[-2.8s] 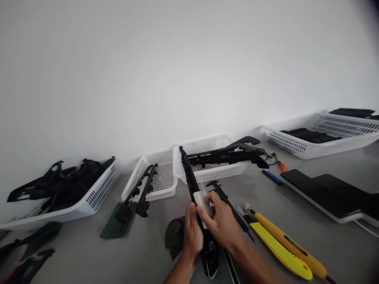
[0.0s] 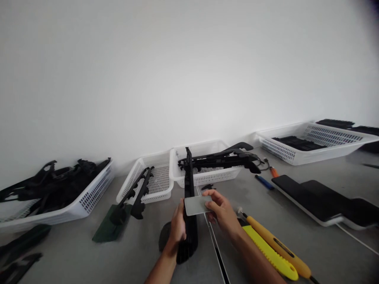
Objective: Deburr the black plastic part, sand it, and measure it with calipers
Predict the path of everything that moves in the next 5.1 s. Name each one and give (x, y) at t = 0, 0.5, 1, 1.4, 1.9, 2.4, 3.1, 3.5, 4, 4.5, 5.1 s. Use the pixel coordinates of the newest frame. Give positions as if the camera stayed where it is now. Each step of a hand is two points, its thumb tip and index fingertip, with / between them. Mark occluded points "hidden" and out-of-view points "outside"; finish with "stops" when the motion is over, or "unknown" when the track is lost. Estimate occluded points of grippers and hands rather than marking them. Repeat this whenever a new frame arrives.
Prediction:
long black plastic part: hidden (198, 187) (187, 178) (184, 178) (197, 175) (201, 176) (193, 177) (192, 176) (209, 175) (200, 177) (195, 174)
white-gray sanding pad: (198, 205) (208, 187) (199, 198) (199, 196) (204, 205) (199, 200) (202, 205) (204, 200) (209, 197) (197, 212) (198, 215)
right hand: (205, 203)/(204, 198) (212, 190)/(216, 186) (201, 205)/(200, 187) (201, 203)/(199, 193) (200, 208)/(206, 203) (199, 204)/(206, 203) (198, 202)/(215, 214) (201, 199)/(214, 209) (209, 192)/(211, 187) (198, 205)/(198, 195) (198, 204)/(199, 199)

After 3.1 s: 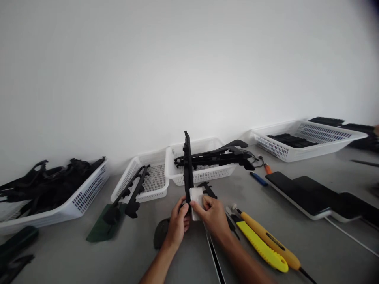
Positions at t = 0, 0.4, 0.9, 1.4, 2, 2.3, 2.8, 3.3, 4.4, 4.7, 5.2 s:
long black plastic part: (188, 175) (187, 174) (204, 172) (196, 175) (190, 172) (188, 173) (188, 171) (186, 173) (188, 175) (188, 175) (196, 177)
white-gray sanding pad: (197, 203) (199, 198) (204, 194) (192, 209) (192, 212) (207, 192) (189, 210) (196, 200) (200, 200) (201, 197) (206, 192)
left hand: (189, 202)/(189, 198) (190, 201)/(184, 189) (206, 215)/(199, 208) (201, 215)/(195, 200) (196, 210)/(191, 199) (196, 206)/(192, 200) (195, 211)/(196, 205) (194, 205)/(191, 197) (201, 216)/(196, 197) (201, 213)/(196, 198) (203, 218)/(201, 200)
right hand: (193, 200)/(209, 211) (196, 196)/(209, 206) (204, 189)/(206, 185) (193, 203)/(193, 193) (193, 201)/(194, 197) (203, 194)/(206, 196) (195, 211)/(189, 205) (202, 211)/(197, 207) (204, 209)/(197, 203) (204, 204)/(197, 196) (204, 196)/(200, 184)

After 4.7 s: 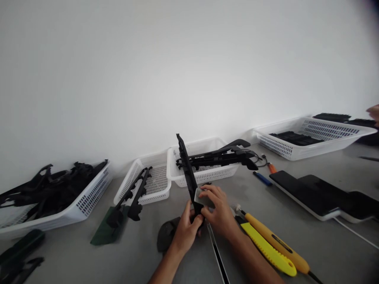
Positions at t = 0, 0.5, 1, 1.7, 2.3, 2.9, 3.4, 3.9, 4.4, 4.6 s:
long black plastic part: (189, 177) (198, 179) (198, 181) (198, 182) (199, 183) (176, 178) (198, 181) (187, 180) (194, 180) (193, 181)
white-gray sanding pad: (203, 199) (208, 194) (207, 194) (208, 191) (209, 190) (199, 208) (210, 199) (200, 210) (203, 209) (206, 202)
left hand: (204, 215)/(199, 200) (206, 220)/(204, 202) (207, 221)/(205, 204) (207, 222)/(203, 203) (206, 220)/(203, 203) (184, 198)/(185, 195) (204, 212)/(203, 203) (191, 203)/(192, 198) (197, 208)/(198, 201) (196, 208)/(197, 199)
right hand: (207, 206)/(199, 198) (207, 197)/(202, 186) (207, 196)/(203, 186) (208, 197)/(203, 187) (208, 192)/(206, 183) (204, 216)/(198, 206) (212, 188)/(210, 200) (199, 195)/(198, 209) (201, 194)/(201, 206) (207, 190)/(205, 203)

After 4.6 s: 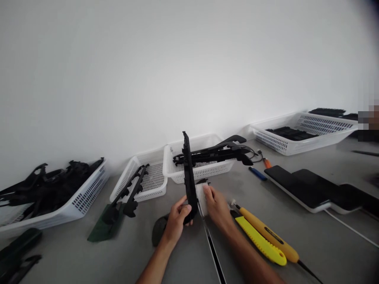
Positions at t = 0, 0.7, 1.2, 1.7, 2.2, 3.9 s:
long black plastic part: (189, 177) (179, 175) (179, 174) (183, 174) (186, 173) hidden
white-gray sanding pad: (202, 198) (196, 207) (192, 214) (189, 219) (197, 208) (198, 212)
left hand: (192, 203)/(193, 195) (184, 198)/(183, 191) (178, 196)/(184, 192) unknown
right hand: (203, 186)/(201, 199) (194, 192)/(194, 207) (189, 198)/(193, 213) (187, 201)/(189, 218) (194, 193)/(198, 210) (193, 195)/(201, 212)

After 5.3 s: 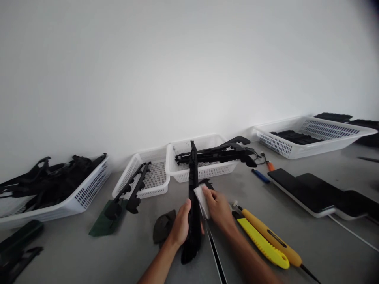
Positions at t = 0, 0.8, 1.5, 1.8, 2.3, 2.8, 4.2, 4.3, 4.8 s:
long black plastic part: (194, 197) (189, 193) (186, 190) (185, 189) (184, 188) (183, 187) (188, 165) (188, 165) (184, 165)
white-gray sanding pad: (202, 201) (204, 189) (197, 195) (193, 202) (199, 196) (192, 205) (198, 198) (199, 197) (194, 202)
right hand: (205, 185)/(204, 202) (203, 191)/(201, 179) (198, 200)/(195, 185) (194, 208)/(189, 192) (198, 203)/(194, 189) (196, 212)/(187, 196) (200, 205)/(192, 191) (201, 204)/(193, 190) (197, 210)/(187, 195)

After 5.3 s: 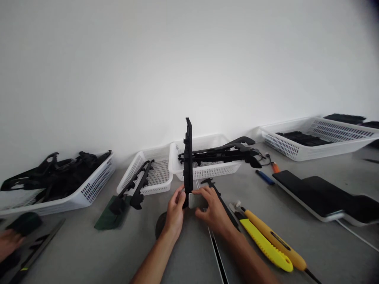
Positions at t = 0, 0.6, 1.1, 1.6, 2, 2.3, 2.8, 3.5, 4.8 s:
long black plastic part: (188, 164) (192, 165) (194, 166) (192, 166) (196, 166) (190, 166) (188, 165) (190, 163) (189, 159)
white-gray sanding pad: (197, 201) (200, 198) (207, 191) (201, 200) (194, 204) (202, 196) (195, 202) (202, 199) (205, 201)
left hand: (185, 190)/(185, 185) (188, 192)/(189, 185) (201, 204)/(192, 184) (199, 204)/(192, 182) (201, 209)/(200, 188) (198, 204)/(190, 182) (193, 208)/(191, 183) (199, 203)/(193, 183) (192, 199)/(190, 190)
right hand: (200, 209)/(191, 194) (202, 206)/(193, 190) (207, 199)/(200, 184) (204, 206)/(193, 193) (199, 213)/(187, 196) (202, 205)/(196, 189) (199, 210)/(189, 193) (202, 202)/(194, 192) (204, 201)/(201, 199)

